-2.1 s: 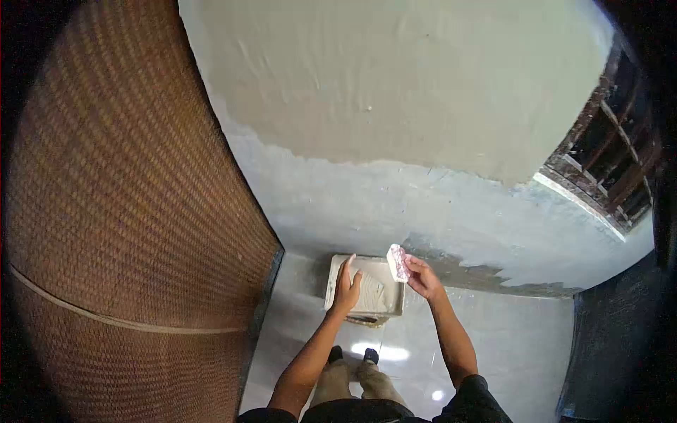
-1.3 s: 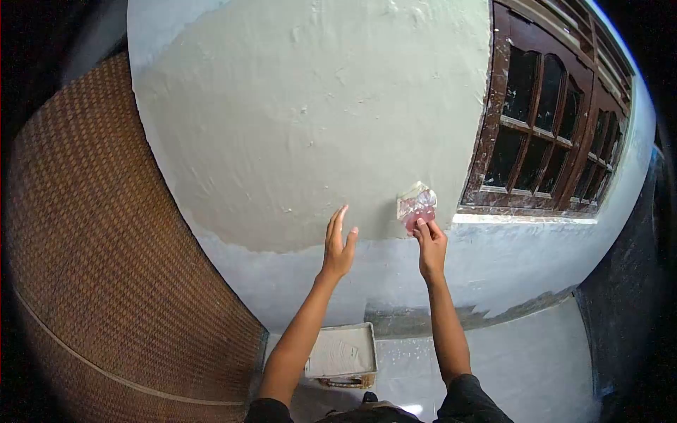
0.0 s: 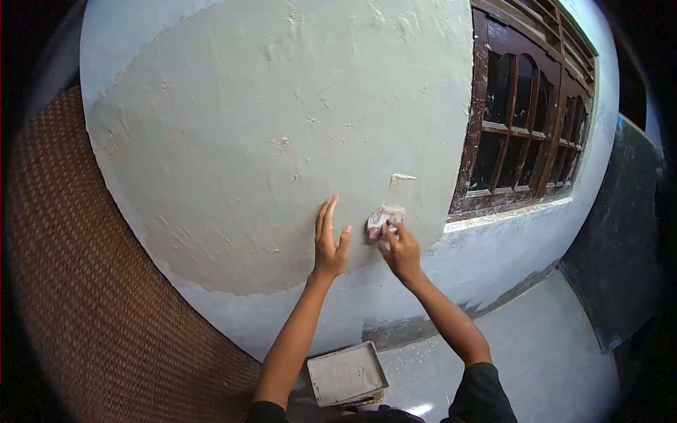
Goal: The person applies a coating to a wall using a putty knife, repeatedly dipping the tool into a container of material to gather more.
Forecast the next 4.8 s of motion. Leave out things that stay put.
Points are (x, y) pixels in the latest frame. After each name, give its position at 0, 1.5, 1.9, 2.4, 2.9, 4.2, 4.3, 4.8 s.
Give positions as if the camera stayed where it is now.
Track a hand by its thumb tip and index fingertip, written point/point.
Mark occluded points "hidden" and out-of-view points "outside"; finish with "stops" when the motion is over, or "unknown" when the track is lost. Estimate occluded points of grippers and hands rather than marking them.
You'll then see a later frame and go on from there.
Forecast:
red plastic putty knife: (385, 221) (456, 159) (459, 163) (449, 177) (411, 202) (478, 170) (477, 171) (427, 196)
left hand: (348, 226)/(334, 198) (365, 221)/(348, 194) (361, 225)/(345, 198) (362, 225)/(347, 199) (361, 226)/(346, 199) (362, 224)/(346, 199) (363, 224)/(348, 199) (358, 229)/(342, 203)
right hand: (383, 242)/(386, 225) (465, 165)/(465, 161) (464, 167)/(466, 162) (458, 178)/(462, 172) (423, 201)/(425, 193) (484, 175)/(486, 171) (483, 177)/(485, 172) (435, 196)/(438, 188)

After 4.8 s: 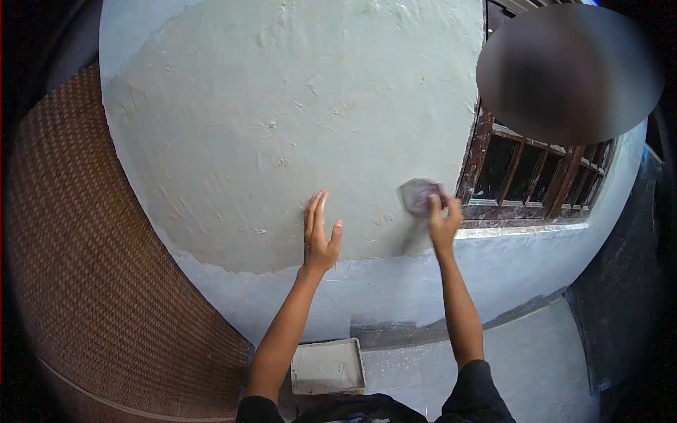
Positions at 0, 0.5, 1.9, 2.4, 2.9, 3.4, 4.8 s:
red plastic putty knife: (422, 197) (440, 202) (432, 211) (415, 225) (397, 210) (479, 166) (398, 201)
left hand: (339, 221)/(325, 193) (344, 222)/(331, 195) (342, 227)/(329, 199) (343, 230)/(330, 203) (342, 230)/(330, 201) (342, 228)/(330, 201) (349, 230)/(336, 202)
right hand: (431, 199)/(436, 190) (445, 205)/(450, 199) (446, 214)/(450, 207) (431, 225)/(434, 218) (416, 206)/(418, 197) (484, 172)/(488, 167) (419, 198)/(422, 188)

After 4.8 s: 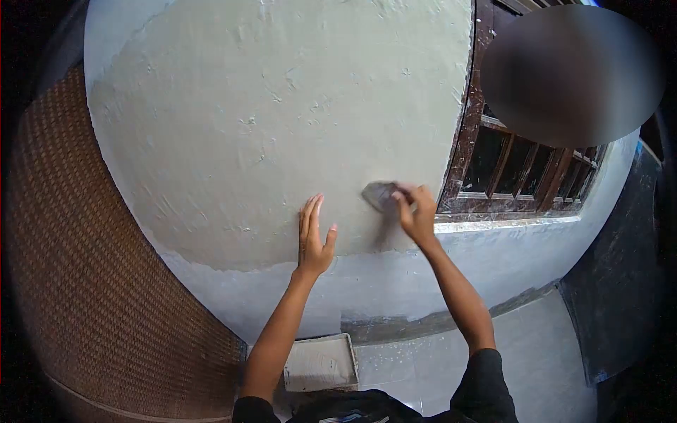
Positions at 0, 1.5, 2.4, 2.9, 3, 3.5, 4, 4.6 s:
red plastic putty knife: (383, 196) (425, 161) (460, 159) (465, 165) (472, 163) (471, 131) (461, 148) (473, 165)
left hand: (332, 225)/(319, 198) (325, 228)/(310, 200) (326, 228)/(312, 201) (330, 229)/(314, 202) (330, 229)/(315, 202) (335, 234)/(320, 206) (357, 241)/(342, 213) (351, 259)/(335, 233)
right hand: (405, 192)/(407, 182) (433, 165)/(437, 157) (462, 166)/(465, 162) (471, 170)/(475, 165) (476, 169)/(479, 163) (476, 136)/(480, 132) (469, 152)/(471, 147) (478, 171)/(479, 166)

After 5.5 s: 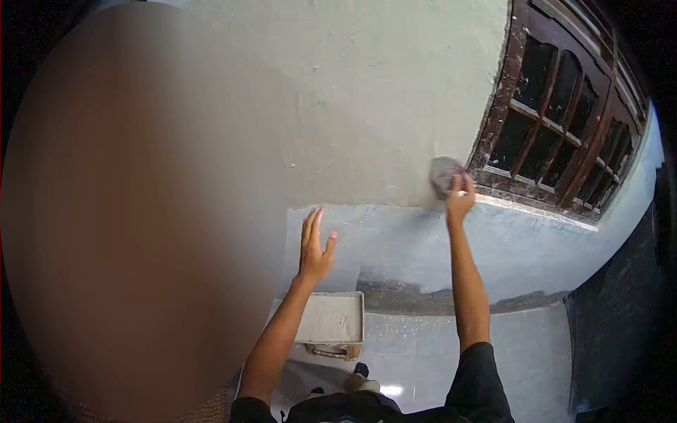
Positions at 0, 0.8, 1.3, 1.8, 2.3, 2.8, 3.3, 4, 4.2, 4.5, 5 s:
red plastic putty knife: (449, 176) (349, 310) (342, 311) (328, 328) (321, 333) (321, 333) (339, 332) (348, 292) (355, 266) (377, 225) (406, 185)
left hand: (334, 234)/(322, 208) (282, 317)/(273, 303) (303, 352)/(296, 345) (308, 354)/(301, 349) (308, 352)/(302, 346) (302, 357)/(296, 351) (296, 359)/(289, 352) (289, 314)/(284, 302) (289, 291)/(283, 277) (299, 257)/(293, 239) (350, 187)/(341, 165)
right hand: (456, 179)/(459, 175) (356, 310)/(357, 307) (343, 312)/(343, 309) (331, 329)/(323, 326) (327, 333)/(321, 330) (323, 328)/(318, 327) (338, 325)/(338, 324) (355, 289)/(352, 285) (364, 266)/(363, 258) (386, 234)/(389, 222) (412, 199)/(409, 194)

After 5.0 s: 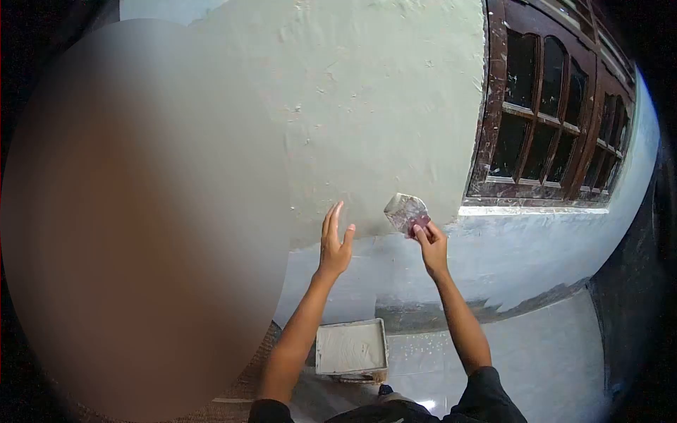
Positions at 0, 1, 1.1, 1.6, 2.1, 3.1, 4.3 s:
red plastic putty knife: (407, 214) (403, 212) (402, 213) (397, 228) (400, 243) (462, 193) (429, 220)
left hand: (350, 226)/(338, 204) (351, 199)/(342, 175) (350, 201)/(341, 176) unknown
right hand: (415, 228)/(412, 222) (394, 230)/(401, 214) (394, 230)/(399, 214) (395, 246)/(397, 231) (407, 247)/(406, 241) (466, 196)/(470, 191) (438, 226)/(441, 221)

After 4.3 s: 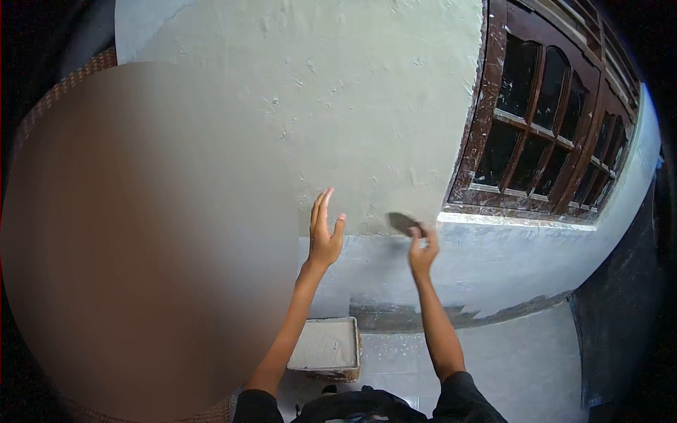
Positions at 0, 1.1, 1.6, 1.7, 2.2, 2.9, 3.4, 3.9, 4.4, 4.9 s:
red plastic putty knife: (406, 224) (385, 232) (400, 210) (418, 198) (383, 220) (427, 205) (451, 198) (458, 192) (443, 209) (441, 222)
left hand: (342, 216)/(331, 190) (354, 220)/(344, 193) unknown
right hand: (415, 230)/(418, 226) (399, 233)/(401, 227) (417, 210)/(420, 201) (423, 203)/(427, 196) (395, 220)/(398, 213) (425, 210)/(429, 207) (449, 207)/(453, 203) (461, 200)/(465, 196) (442, 216)/(445, 212) (440, 229)/(443, 225)

